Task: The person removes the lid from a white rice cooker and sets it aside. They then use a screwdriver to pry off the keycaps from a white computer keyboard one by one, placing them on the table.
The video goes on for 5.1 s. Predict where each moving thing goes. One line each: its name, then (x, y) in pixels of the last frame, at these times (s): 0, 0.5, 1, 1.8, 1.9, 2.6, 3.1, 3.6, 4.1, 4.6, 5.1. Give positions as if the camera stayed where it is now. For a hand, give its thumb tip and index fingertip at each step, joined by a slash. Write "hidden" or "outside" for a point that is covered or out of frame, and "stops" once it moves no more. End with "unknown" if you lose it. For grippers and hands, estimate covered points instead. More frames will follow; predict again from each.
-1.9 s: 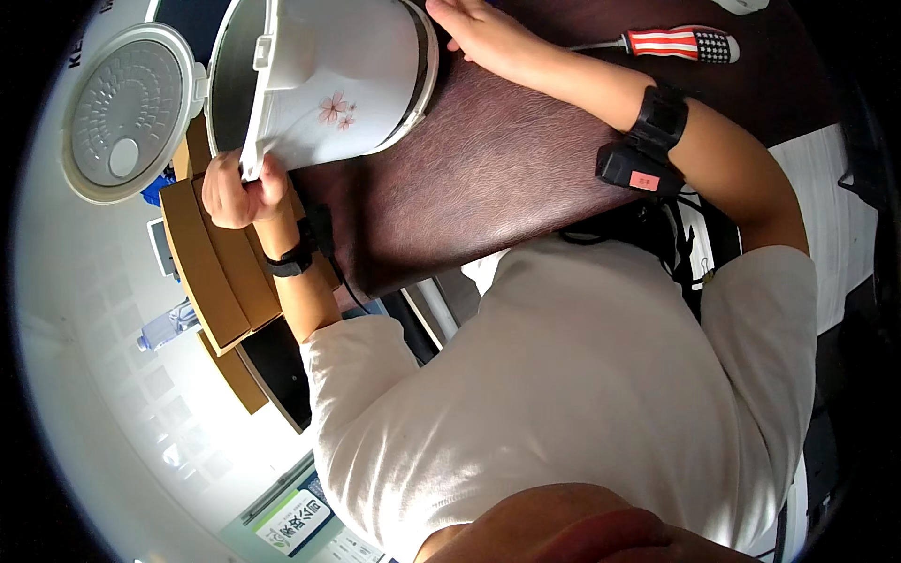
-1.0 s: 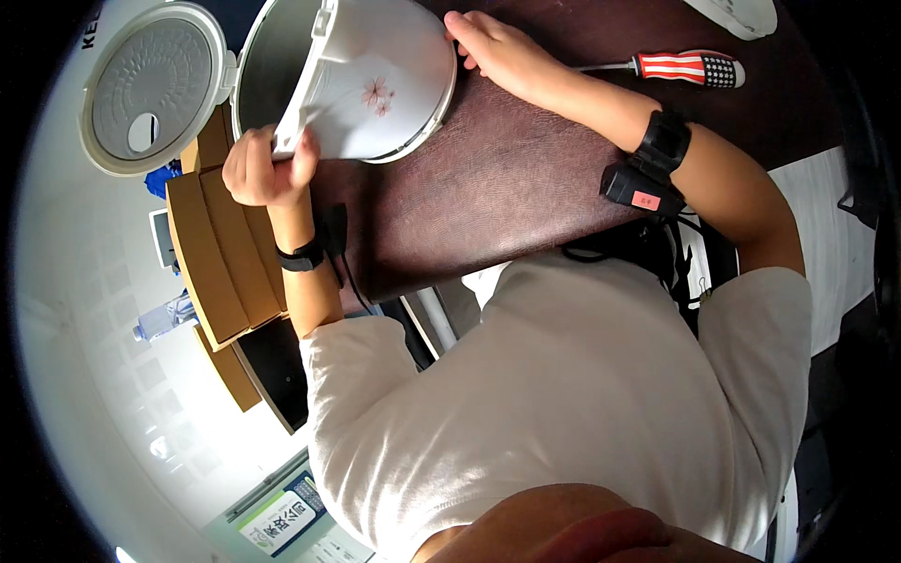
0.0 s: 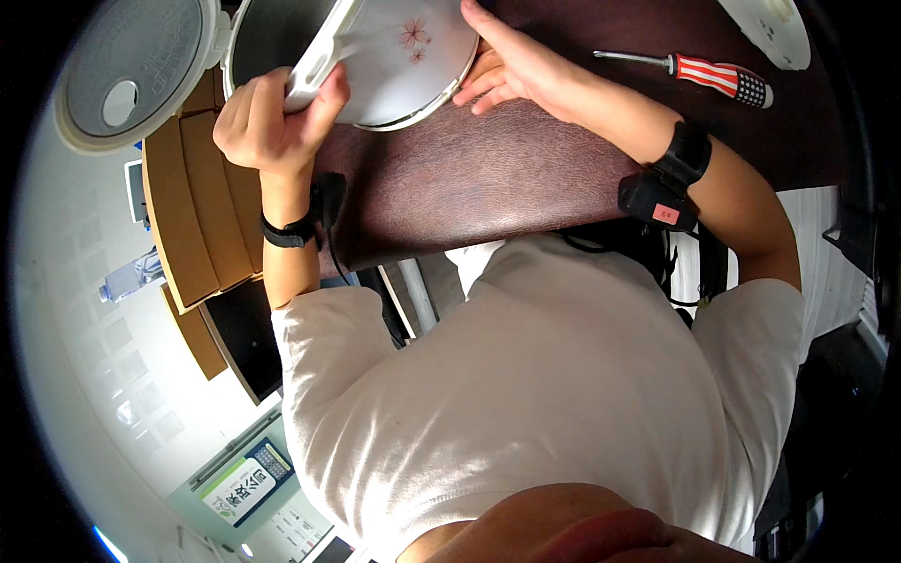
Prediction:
white rice cooker with flower print: (359, 53) (375, 73) (363, 81) (316, 60) (308, 54) (325, 46) (325, 60) (336, 68) (344, 74) (354, 94) (318, 95)
left hand: (341, 62)/(290, 73) (339, 27)/(296, 54) (311, 5)/(273, 46) (214, 21)/(214, 47) (209, 33)/(202, 65) (291, 52)/(250, 76) (292, 51)/(247, 73) (312, 75)/(259, 92) (318, 80)/(265, 93) (316, 102)/(274, 100) (205, 116)/(146, 105)
right hand: (461, 9)/(442, 60) (446, 116)/(472, 59) (436, 99)/(476, 41) (441, 76)/(474, 32) (437, 77)/(468, 33) (451, 75)/(468, 38) (419, 106)/(472, 45) (431, 98)/(473, 43) (433, 100)/(475, 42) (460, 46)/(467, 14) outside

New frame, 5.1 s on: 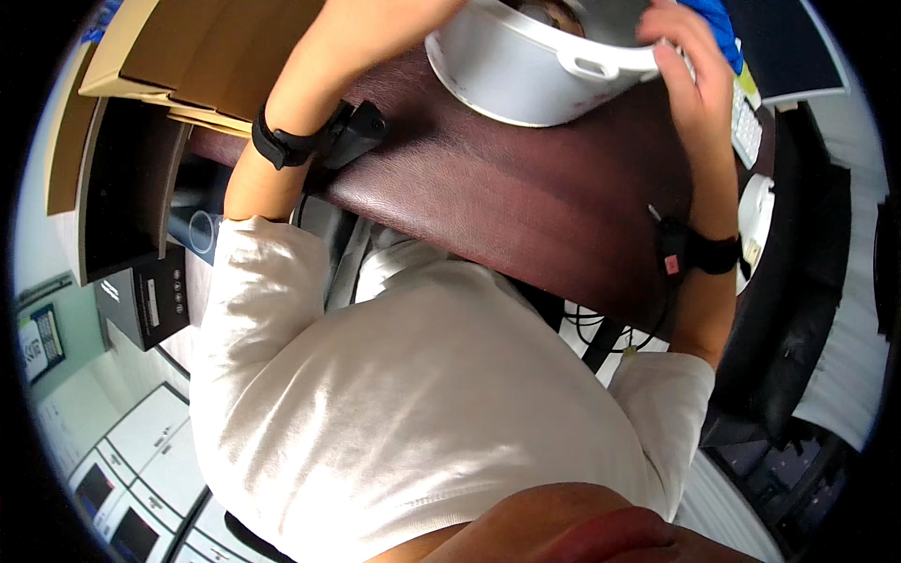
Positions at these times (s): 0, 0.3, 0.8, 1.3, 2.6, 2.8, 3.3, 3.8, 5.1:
white rice cooker with flower print: (546, 56) (532, 31) (551, 23) (551, 36) (534, 77) (537, 58) (566, 55) (596, 68) (618, 31)
left hand: outside outside outside outside outside outside (550, 34)/(544, 2) (550, 37)/(510, 31) outside
right hand: (646, 44)/(655, 28) (662, 53)/(657, 56) (697, 11)/outside unknown

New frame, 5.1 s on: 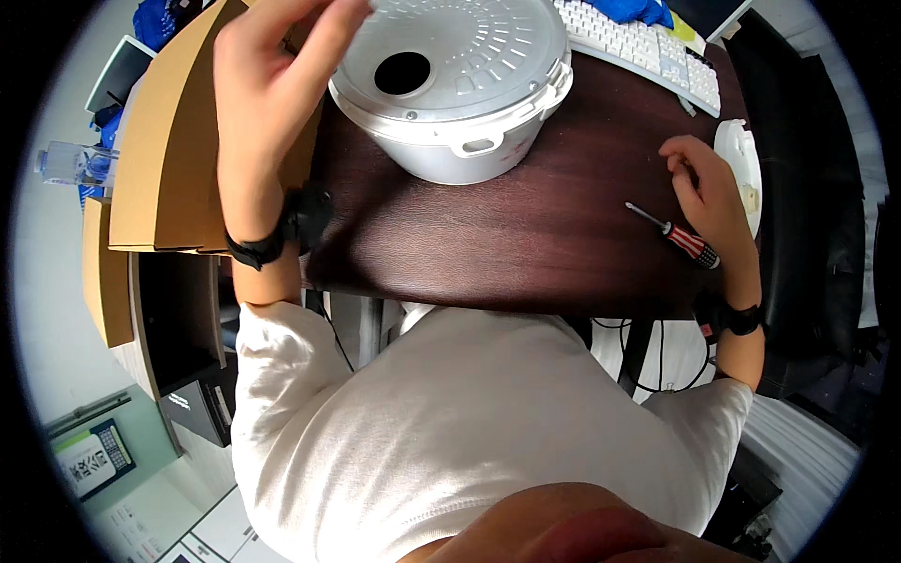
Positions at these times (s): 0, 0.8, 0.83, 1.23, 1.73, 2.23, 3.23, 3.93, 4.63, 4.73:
white rice cooker with flower print: (453, 84) (445, 70) (443, 69) (454, 86) (428, 100) (429, 133) (461, 118) (460, 121) (454, 121) (449, 116)
white rice cooker lid cover: (742, 169) (723, 164) (721, 165) (755, 89) outside (449, 51) (457, 60) (449, 68) (454, 78) (454, 78)
left hand: (345, 9)/(350, 8) (321, 38)/(315, 6) (322, 37)/(316, 6) (349, 80)/(320, 36) (322, 99)/(305, 58) (343, 126)/(321, 44) (381, 100)/(370, 46) (357, 111)/(363, 49) (360, 106)/(354, 46) (348, 110)/(345, 47)
right hand: (676, 166)/(668, 151) (740, 211)/(733, 218) (744, 210)/(735, 212) (809, 151)/(808, 134) unknown

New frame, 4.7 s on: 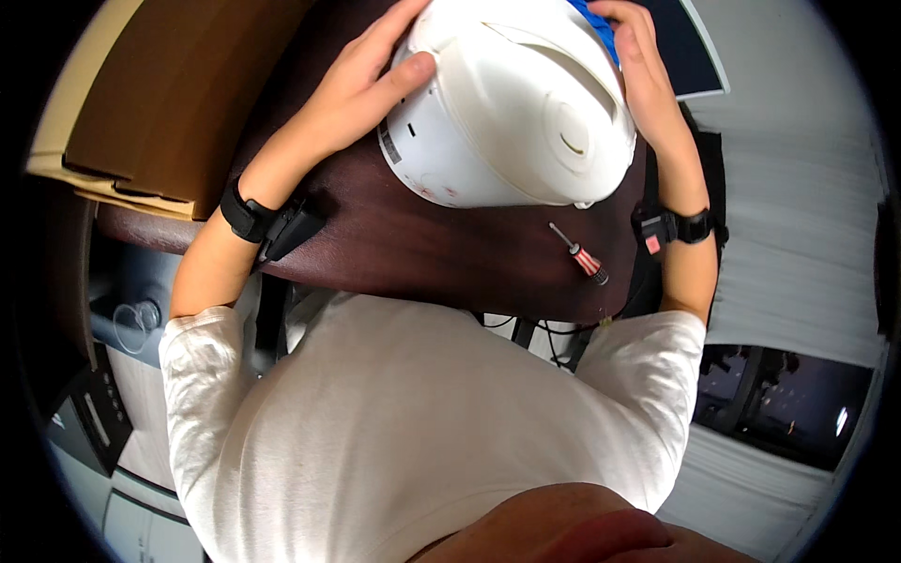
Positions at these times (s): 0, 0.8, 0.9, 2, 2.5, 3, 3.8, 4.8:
white rice cooker with flower print: (493, 113) (511, 116) (513, 113) (518, 127) (513, 144) (478, 96) (568, 16) hidden
white rice cooker lid cover: (532, 93) (532, 93) (532, 93) (531, 107) (530, 123) (523, 54) (620, 8) hidden
left hand: (434, 58)/outside (408, 22)/outside (427, 4)/outside (539, 55)/(523, 7) (531, 56)/outside (442, 159)/(354, 40) (532, 207)/outside unknown
right hand: (622, 32)/(594, 13) (662, 38)/(628, 34) (664, 57)/(630, 55) (650, 213)/(626, 225) (629, 216)/(616, 227) (638, 93)/(592, 75) (683, 54)/(643, 20) unknown

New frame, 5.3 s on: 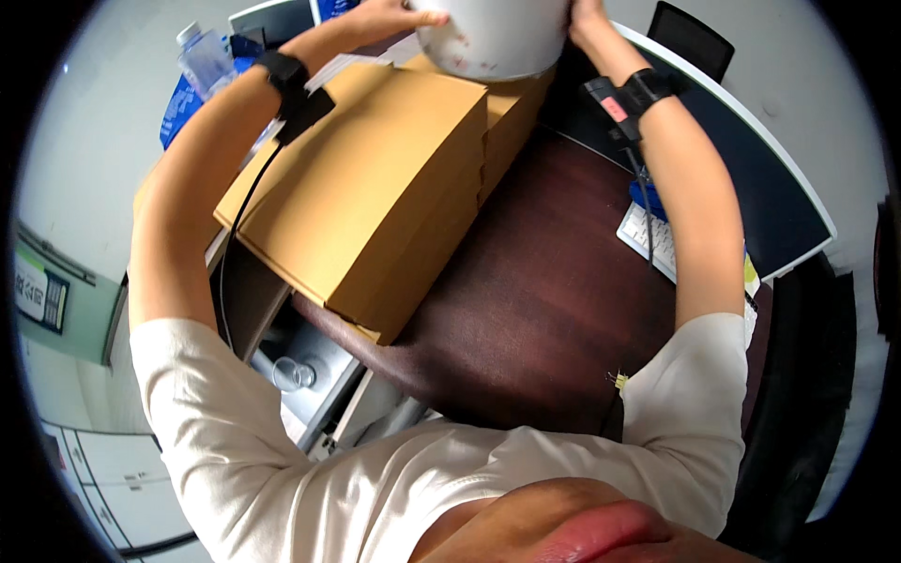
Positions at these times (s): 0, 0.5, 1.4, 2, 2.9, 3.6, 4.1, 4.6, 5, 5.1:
white rice cooker with flower print: (493, 35) (478, 48) (465, 49) (491, 64) (527, 90) (612, 151) (602, 157) (594, 172) stops
white computer keyboard: (650, 239) (650, 239) (689, 268) (671, 254) (671, 254) (671, 254) (671, 254) (698, 270) stops
blue cloth: (648, 197) (648, 197) (648, 197) (693, 216) (716, 244) stops
left hand: (440, 27)/outside (420, 32)/(393, 7) (646, 219)/(627, 185) (573, 1)/outside outside (609, 38)/(572, 59) (576, 89)/(542, 85) (656, 219)/(625, 194) (647, 198)/(615, 181) (644, 195)/(617, 186)
right hand: outside outside/(546, 4) (742, 318)/(744, 337) (729, 205)/(719, 205) outside (697, 102)/(663, 89) (655, 116)/(641, 121) (747, 292)/(755, 311) (763, 298)/(756, 318) (769, 298)/(757, 319)

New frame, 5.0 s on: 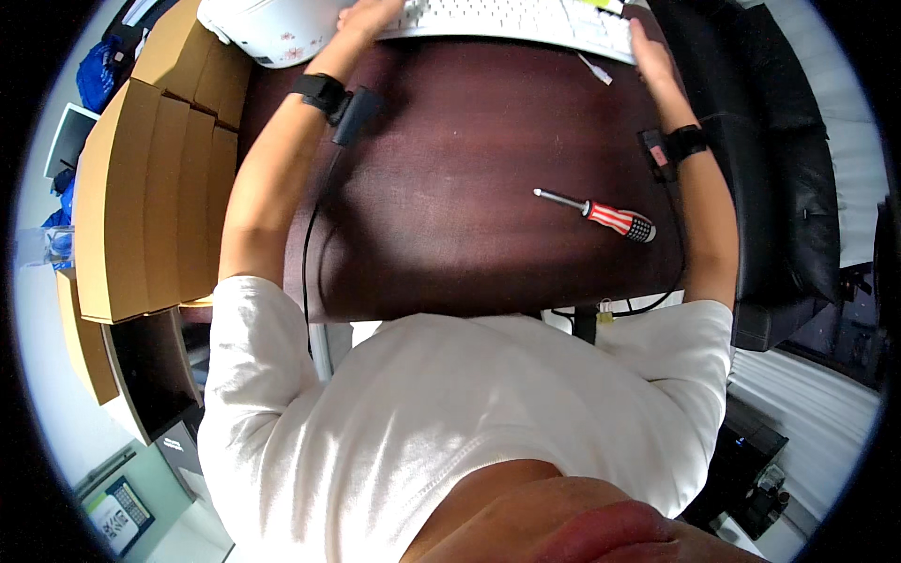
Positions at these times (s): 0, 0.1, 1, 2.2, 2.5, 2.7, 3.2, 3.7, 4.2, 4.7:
screwdriver with stars-and-stripes handle: (600, 214) (600, 214) (600, 214) (600, 214) (602, 231) (619, 231) (598, 87) (553, 120) (365, 139) (366, 162)
white computer keyboard: (507, 20) (510, 24) (659, 123) (439, 164) stops
left hand: outside/(369, 8) outside/(370, 11) (198, 140)/(193, 94) (299, 183)/(286, 167) (312, 150)/(296, 131) (318, 154)/(310, 131) (300, 155)/(310, 143) (311, 187)/(320, 179) (318, 184)/(319, 175) (321, 190)/(318, 180)
right hand: (627, 20)/(637, 47) (633, 17)/(639, 47) (732, 110)/(716, 81) (602, 178)/(618, 161) (610, 244)/(622, 211) (630, 251)/(637, 233) (597, 111)/(586, 102) (574, 135)/(567, 121) (390, 138)/(378, 123) (386, 175)/(385, 151)

